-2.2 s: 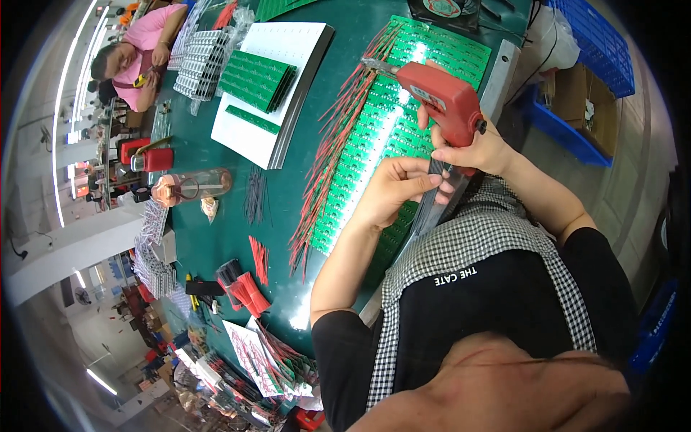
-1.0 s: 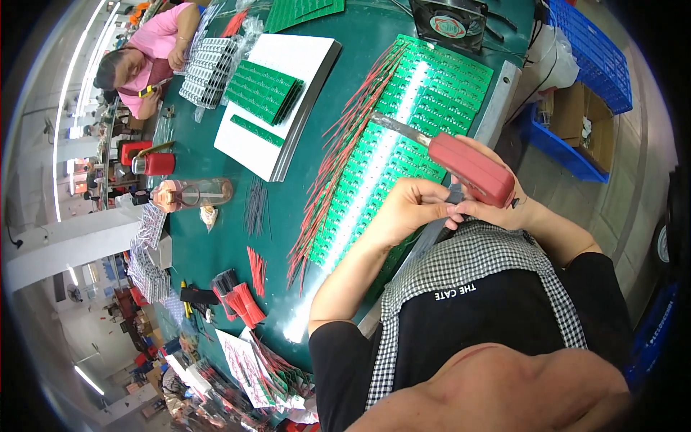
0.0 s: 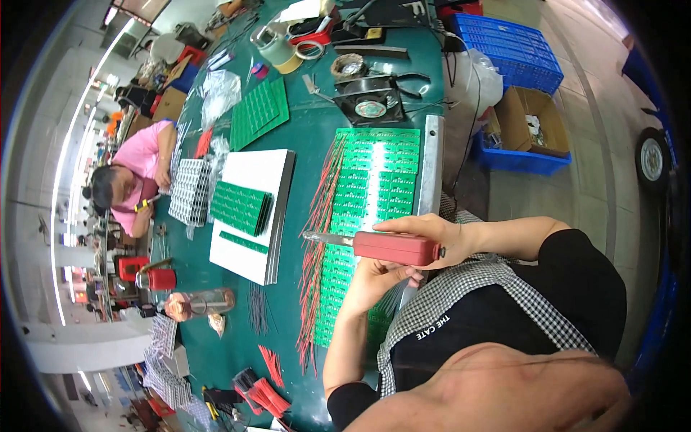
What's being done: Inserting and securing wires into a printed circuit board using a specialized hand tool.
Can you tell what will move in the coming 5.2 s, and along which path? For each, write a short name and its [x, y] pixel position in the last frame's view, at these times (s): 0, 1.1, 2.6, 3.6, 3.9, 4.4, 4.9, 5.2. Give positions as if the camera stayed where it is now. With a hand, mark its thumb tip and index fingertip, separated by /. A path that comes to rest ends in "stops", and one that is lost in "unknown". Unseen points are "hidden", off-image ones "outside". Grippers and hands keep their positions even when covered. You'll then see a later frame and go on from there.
red soldering gun: [389, 247] [414, 266] [384, 294] [387, 301] [381, 289] [388, 284] stops
left hand: [413, 270]/[416, 257] [326, 351]/[323, 344] [338, 347]/[332, 339] [337, 349]/[330, 338] [337, 349]/[329, 339] [333, 349]/[324, 340] [336, 341]/[329, 332] [337, 342]/[329, 331]
right hand: [413, 270]/[377, 223] [418, 296]/[399, 264] [389, 318]/[395, 304] [399, 324]/[372, 296] [391, 317]/[379, 300] [399, 308]/[385, 297] [401, 313]/[384, 294] [392, 317]/[393, 294]

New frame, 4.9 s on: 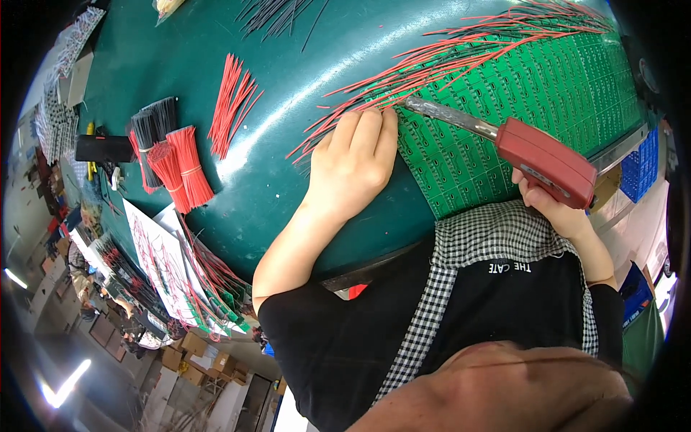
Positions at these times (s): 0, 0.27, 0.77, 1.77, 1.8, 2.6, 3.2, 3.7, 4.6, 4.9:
red soldering gun: [539, 160] [538, 160] [538, 164] [558, 151] [557, 150] [540, 152] [567, 149] [547, 144] [540, 145] [556, 142]
left hand: [379, 133]/[386, 112] [380, 135]/[390, 111] [378, 133]/[387, 110] [370, 126]/[379, 103] [372, 125]/[381, 103] [388, 125]/[394, 103] [383, 123]/[396, 96] [393, 119]/[404, 95] [395, 109]/[398, 97] [389, 115]/[398, 89]
right hand: [521, 196]/[515, 151] [523, 196]/[520, 161] [521, 198]/[517, 132] [541, 184]/[531, 143] [541, 183]/[531, 143] [525, 182]/[523, 158] [544, 185]/[539, 141] [535, 176]/[527, 138] [528, 179]/[522, 146] [543, 175]/[537, 135]

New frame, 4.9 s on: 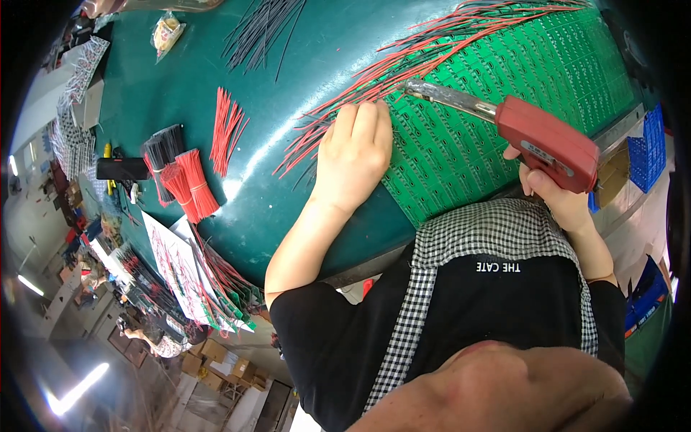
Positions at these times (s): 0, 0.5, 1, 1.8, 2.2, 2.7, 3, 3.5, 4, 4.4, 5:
red soldering gun: [541, 140] [531, 137] [533, 145] [536, 149] [568, 149] [560, 145] [547, 150] [542, 152] [536, 153] [545, 151] [557, 149]
left hand: [374, 129]/[379, 104] [381, 116]/[383, 99] [380, 126]/[388, 102] [382, 126]/[389, 103] [382, 120]/[385, 101] [387, 111]/[392, 90] [392, 120]/[401, 98] [392, 117]/[397, 99] [394, 120]/[400, 98] [391, 123]/[399, 98] [375, 89]/[377, 84]
right hand: [529, 176]/[521, 134] [519, 173]/[513, 136] [518, 178]/[514, 155] [519, 179]/[510, 147] [550, 186]/[540, 142] [549, 179]/[540, 137] [532, 184]/[525, 147] [524, 186]/[523, 161] [520, 185]/[522, 134] [528, 185]/[523, 143] [540, 182]/[533, 143]

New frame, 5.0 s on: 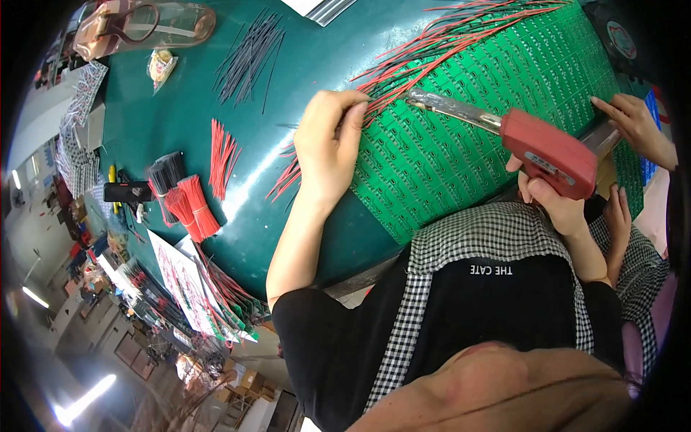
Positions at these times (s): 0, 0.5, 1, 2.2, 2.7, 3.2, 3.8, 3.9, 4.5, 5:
red soldering gun: [542, 149] [539, 142] [526, 136] [502, 103] [522, 118] [524, 123] [512, 135] [509, 129] [528, 124] [529, 138]
small bunch of black wires: hidden [246, 144] hidden [469, 170] [480, 170] [487, 171] [485, 174] [484, 176] [483, 176] [490, 176]
left hand: [360, 107]/[361, 102] [213, 109]/[207, 97] [225, 117]/[182, 107] [469, 173]/[481, 174] [477, 174]/[480, 182] [485, 174]/[494, 176] [481, 176]/[486, 174] [479, 174]/[483, 173] [477, 176]/[484, 174] [484, 177]/[487, 176]
right hand: [527, 184]/[518, 145] [528, 171]/[520, 135] [518, 171]/[513, 140] [487, 160]/[486, 127] [498, 164]/[493, 132] [498, 168]/[496, 131] [497, 174]/[497, 104] [498, 172]/[498, 102] [508, 163]/[515, 100] [510, 189]/[519, 113]

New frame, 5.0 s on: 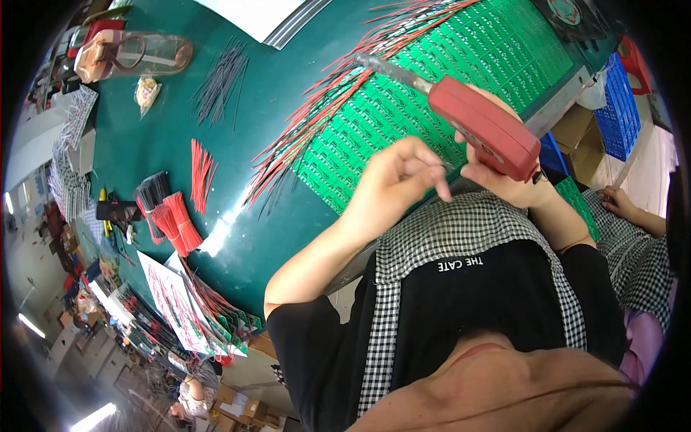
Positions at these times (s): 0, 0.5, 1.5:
red soldering gun: [478, 123] [481, 144] [581, 79]
small bunch of black wires: [445, 167] [456, 177] hidden
left hand: [439, 169]/[443, 168] [448, 182]/[451, 176] [365, 139]/[367, 120]
right hand: [467, 177]/[464, 101] [473, 176]/[461, 112] [581, 97]/[562, 67]

